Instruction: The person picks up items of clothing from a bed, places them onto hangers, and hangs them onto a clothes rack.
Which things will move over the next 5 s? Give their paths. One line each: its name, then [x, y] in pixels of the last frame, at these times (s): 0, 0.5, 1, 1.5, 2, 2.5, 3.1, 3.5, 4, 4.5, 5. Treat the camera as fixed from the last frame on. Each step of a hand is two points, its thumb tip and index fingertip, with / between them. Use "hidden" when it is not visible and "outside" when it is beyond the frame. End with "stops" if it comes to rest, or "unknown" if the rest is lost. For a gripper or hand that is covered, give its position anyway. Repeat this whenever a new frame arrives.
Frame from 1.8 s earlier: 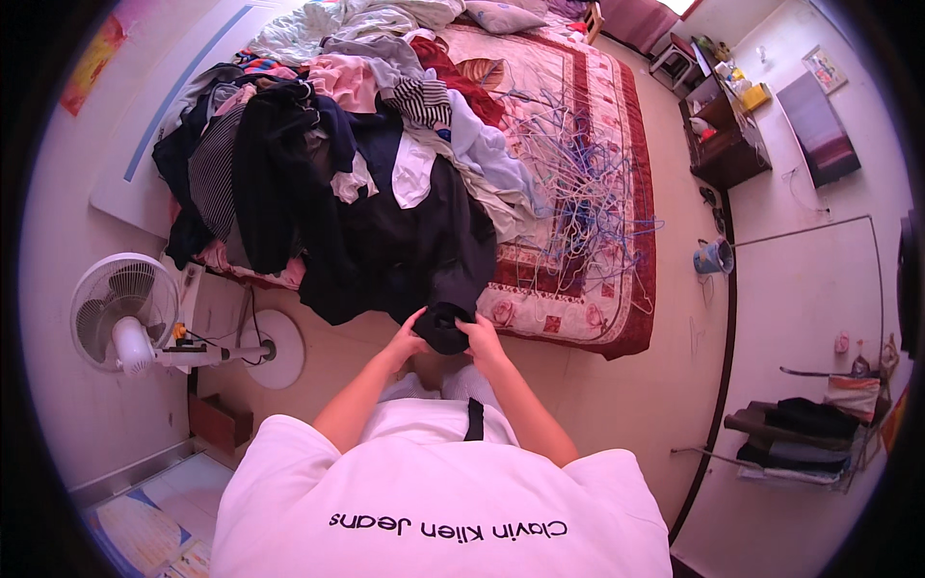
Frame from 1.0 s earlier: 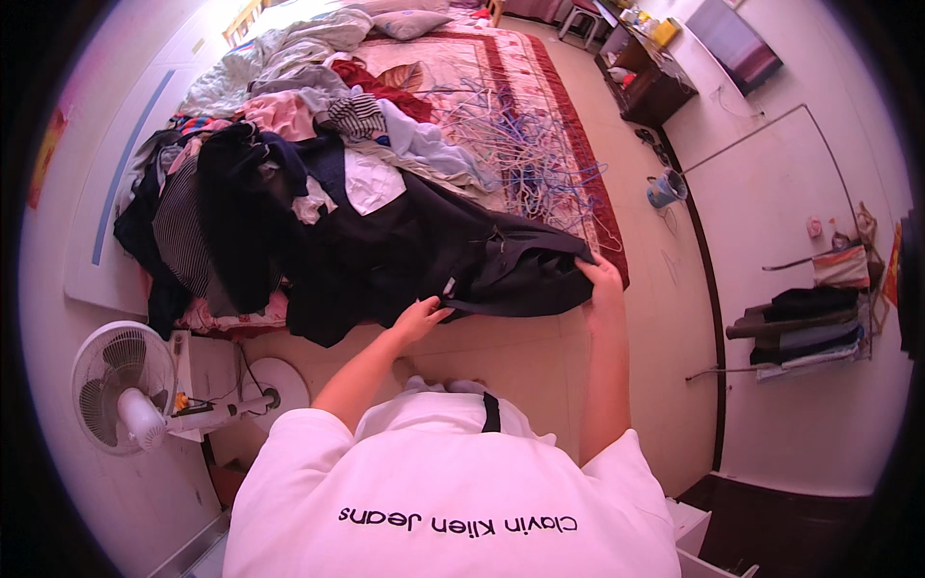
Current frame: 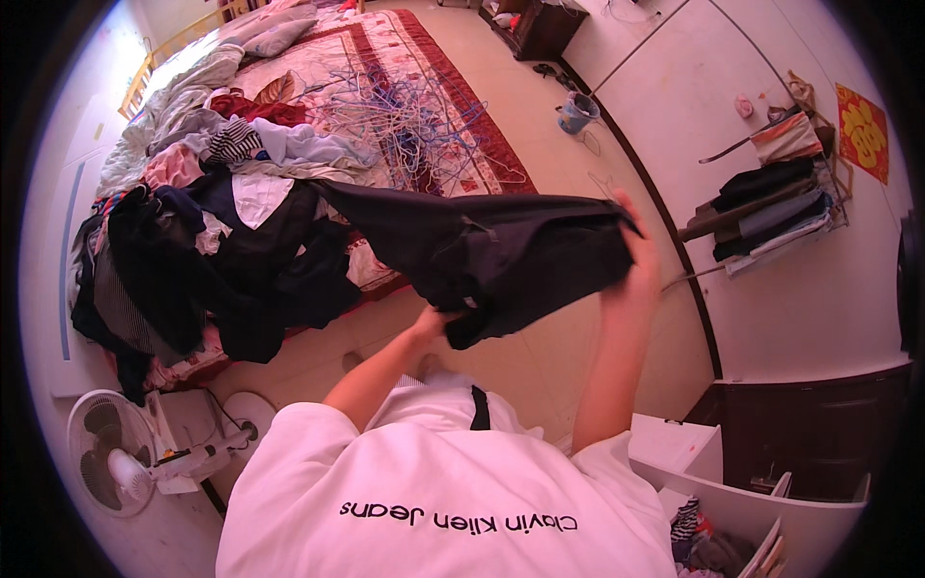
black shorts: [484, 257] [520, 282] [485, 250] [425, 219] [386, 198] [372, 232] [370, 245] [381, 230] [399, 223] [401, 219] [400, 228]
purple clothes hanger: hidden hidden hidden hidden hidden hidden hidden hidden [462, 168] [467, 163] [456, 128]
left hand: [463, 312]/[463, 298] [401, 206]/[408, 193] [338, 169]/[341, 164] [283, 160]/[279, 157] [285, 175]/[283, 162] [302, 216]/[305, 208] [301, 226]/[303, 215] [335, 217]/[329, 212] [367, 218]/[361, 214] [368, 213]/[364, 208] [367, 224]/[364, 218]
right hand: [622, 227]/[620, 193] [675, 257]/[674, 248] [634, 237]/[617, 226] [577, 162]/[567, 152] [518, 158]/[500, 154] [463, 209]/[450, 205] [468, 272]/[463, 277] [444, 228]/[437, 230] [447, 197]/[447, 195] [464, 168]/[472, 173] [460, 136]/[457, 149]

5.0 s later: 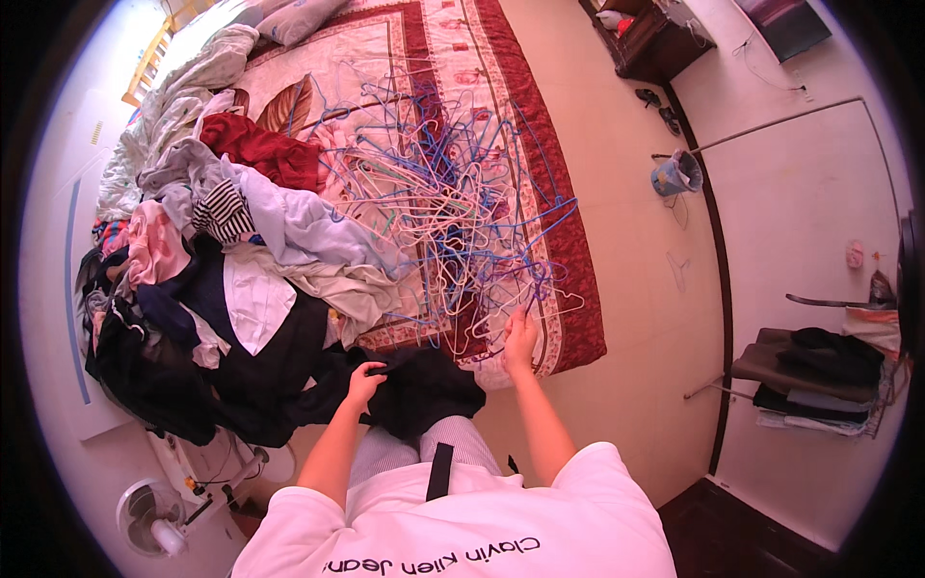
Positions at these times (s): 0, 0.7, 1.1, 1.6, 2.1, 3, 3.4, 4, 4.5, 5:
black shorts: [425, 390] [412, 405] [410, 419] [402, 448] [401, 453] [396, 481] [384, 470] [378, 455] [392, 452] [395, 464]
purple clothes hanger: [523, 293] [484, 372] [491, 380] [435, 501] [479, 447] [438, 453] [420, 452] [429, 438] [415, 420] [436, 386]
left hand: [386, 379]/[384, 366] [369, 402]/[372, 387] [369, 408]/[375, 396] [403, 436]/[398, 400] [388, 418]/[385, 427] [374, 438]/[391, 433] [336, 412]/[347, 400] [346, 416]/[348, 392] [368, 399]/[367, 369] [373, 415]/[376, 412]
right hand: [526, 306]/[516, 324] [486, 392]/[476, 410] [494, 402]/[481, 414] [448, 505]/[440, 505] [525, 500]/[512, 511] [465, 432]/[465, 397] [459, 472]/[436, 450] [479, 470]/[462, 463] [415, 445]/[417, 412] [394, 434]/[401, 417]

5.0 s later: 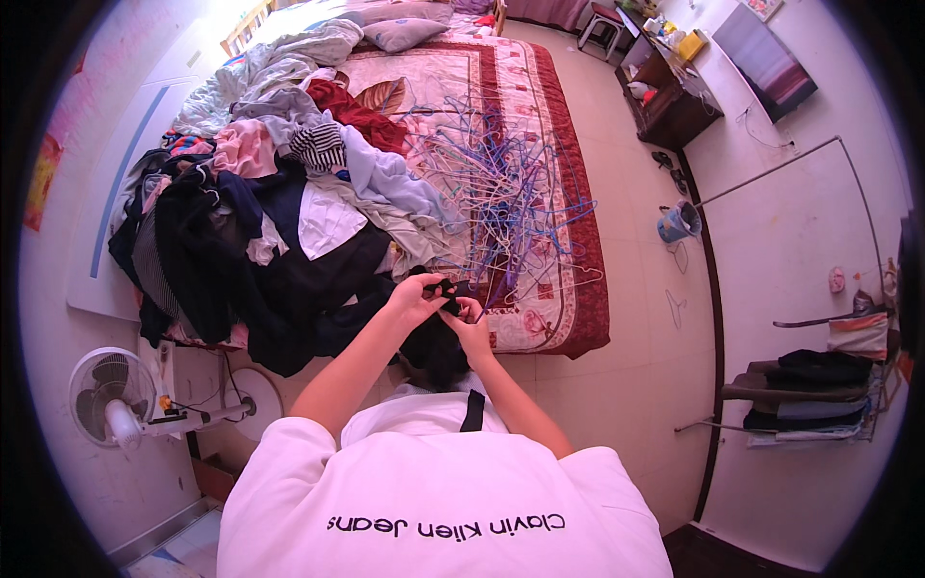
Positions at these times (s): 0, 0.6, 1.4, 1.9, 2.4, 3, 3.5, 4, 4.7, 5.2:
black shorts: [438, 341] [453, 343] [453, 346] [440, 313] [435, 308] [434, 320] [431, 325] [431, 323] [428, 348] [430, 345]
purple clothes hanger: [494, 267] [520, 234] [528, 243] [511, 297] [501, 290] [501, 295] [493, 295] [487, 292] [476, 340] [486, 334]
left hand: [440, 276]/[443, 276] [457, 334]/[458, 284] [460, 335]/[459, 331] [414, 270]/[419, 265] [409, 269]/[414, 258] [413, 287]/[419, 281] [410, 299]/[416, 293] [389, 306]/[404, 290] [419, 351]/[422, 334] [431, 317]/[444, 315]
right hand: [446, 311]/[454, 300] [484, 322]/[478, 312] [491, 320]/[488, 321] [537, 342]/[522, 334] [531, 342]/[520, 345] [543, 339]/[531, 345] [547, 296]/[545, 309] [541, 293]/[545, 306] [535, 319]/[542, 321] [542, 316]/[546, 319]

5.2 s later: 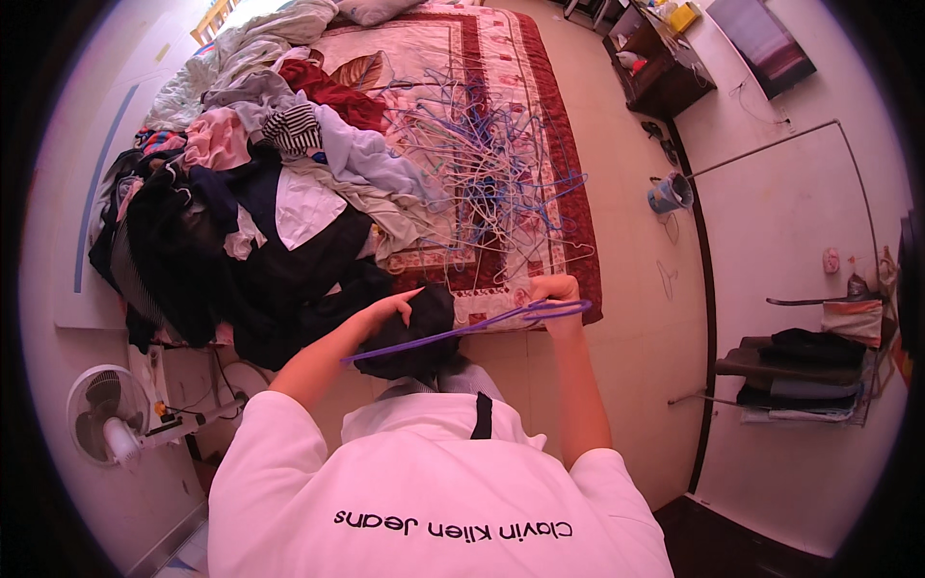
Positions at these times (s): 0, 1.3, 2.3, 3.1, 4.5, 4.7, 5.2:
black shorts: [416, 335] [414, 390] [425, 393] [418, 354] [533, 497] [569, 545] [642, 545]
purple clothes hanger: [474, 328] [506, 383] [523, 391] [461, 307] [606, 488] [628, 534] [701, 527]
left hand: [415, 307]/[429, 302] [457, 288]/[477, 249] [464, 295]/[487, 252] [414, 274]/[442, 256] [591, 440]/[597, 430] [642, 484]/[648, 481] [648, 567]/[676, 535]
right hand: [532, 307]/[537, 309] [527, 293]/[522, 295] [555, 308]/[549, 302] [565, 283]/[569, 292] [623, 531]/[612, 537] [623, 576]/outside [648, 564]/[633, 560]

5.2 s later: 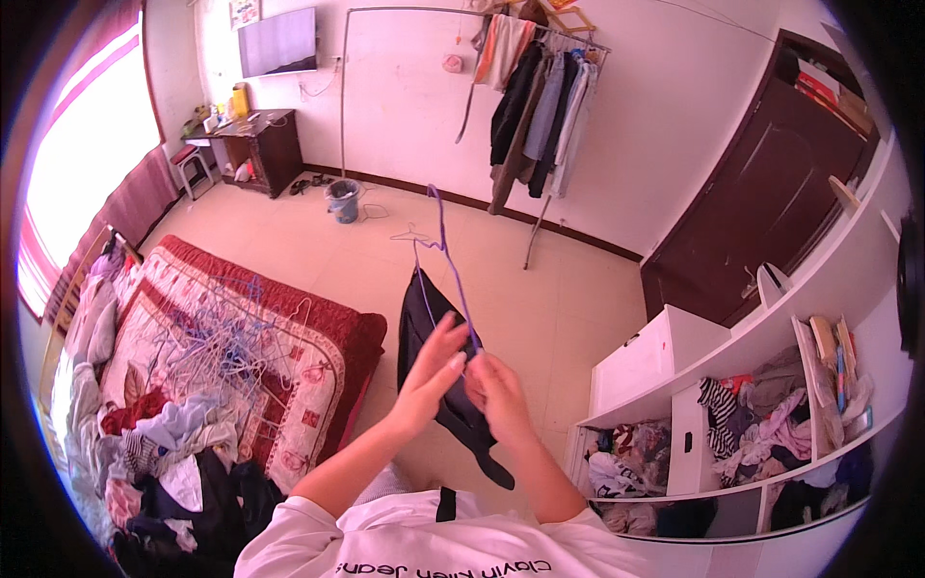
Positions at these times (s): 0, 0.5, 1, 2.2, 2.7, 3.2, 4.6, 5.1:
black shorts: [434, 361] [440, 281] [430, 233] [474, 143] [484, 114] [496, 95] [515, 86] [517, 94]
purple clothes hanger: [445, 282] [436, 194] [441, 154] [485, 87] [492, 70] [507, 56] [532, 41] [532, 47]
left hand: [459, 359]/[445, 315] [446, 269]/[447, 232] [441, 214]/[449, 188] [495, 119]/[493, 106] [492, 95]/[494, 85] [513, 77]/[513, 67] [530, 53]/[533, 50] [527, 63]/[530, 62]
right hand: [482, 356]/[468, 374] [435, 255]/[425, 262] [437, 201]/[429, 208] [489, 113]/[484, 118] [488, 90]/[483, 95] [509, 72]/[505, 76] [528, 50]/[523, 52] [525, 62]/[524, 64]

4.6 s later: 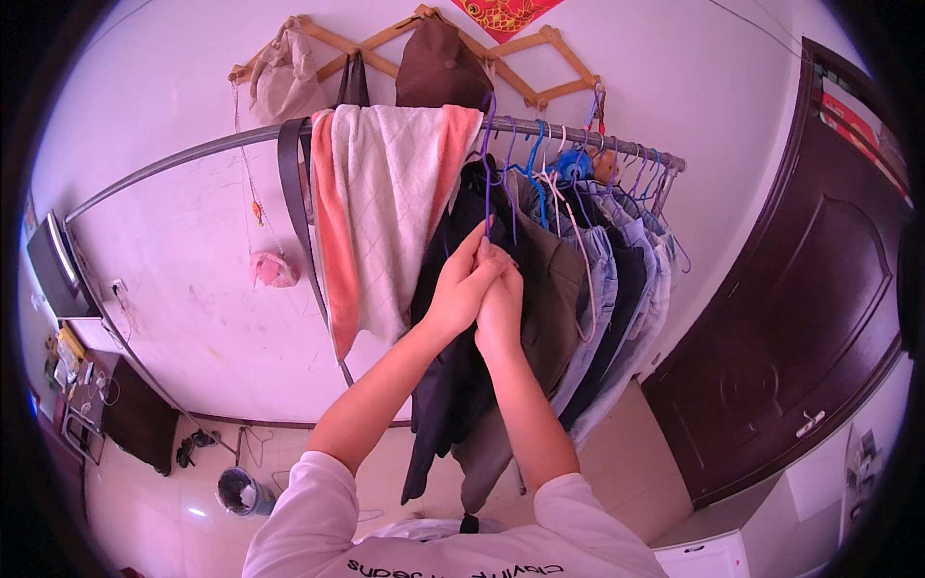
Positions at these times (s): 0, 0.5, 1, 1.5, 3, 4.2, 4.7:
black shorts: [454, 332] [461, 343] [460, 352] [460, 352] hidden hidden hidden
purple clothes hanger: [488, 188] [488, 208] [490, 260] [490, 260] hidden hidden hidden
left hand: [499, 258]/[493, 223] [494, 295]/[493, 270] [473, 421]/[484, 397] [414, 513]/[409, 502] unknown
right hand: [489, 243]/[467, 251] [479, 284]/[472, 282] [473, 411]/[493, 379] [413, 510]/[406, 493] unknown

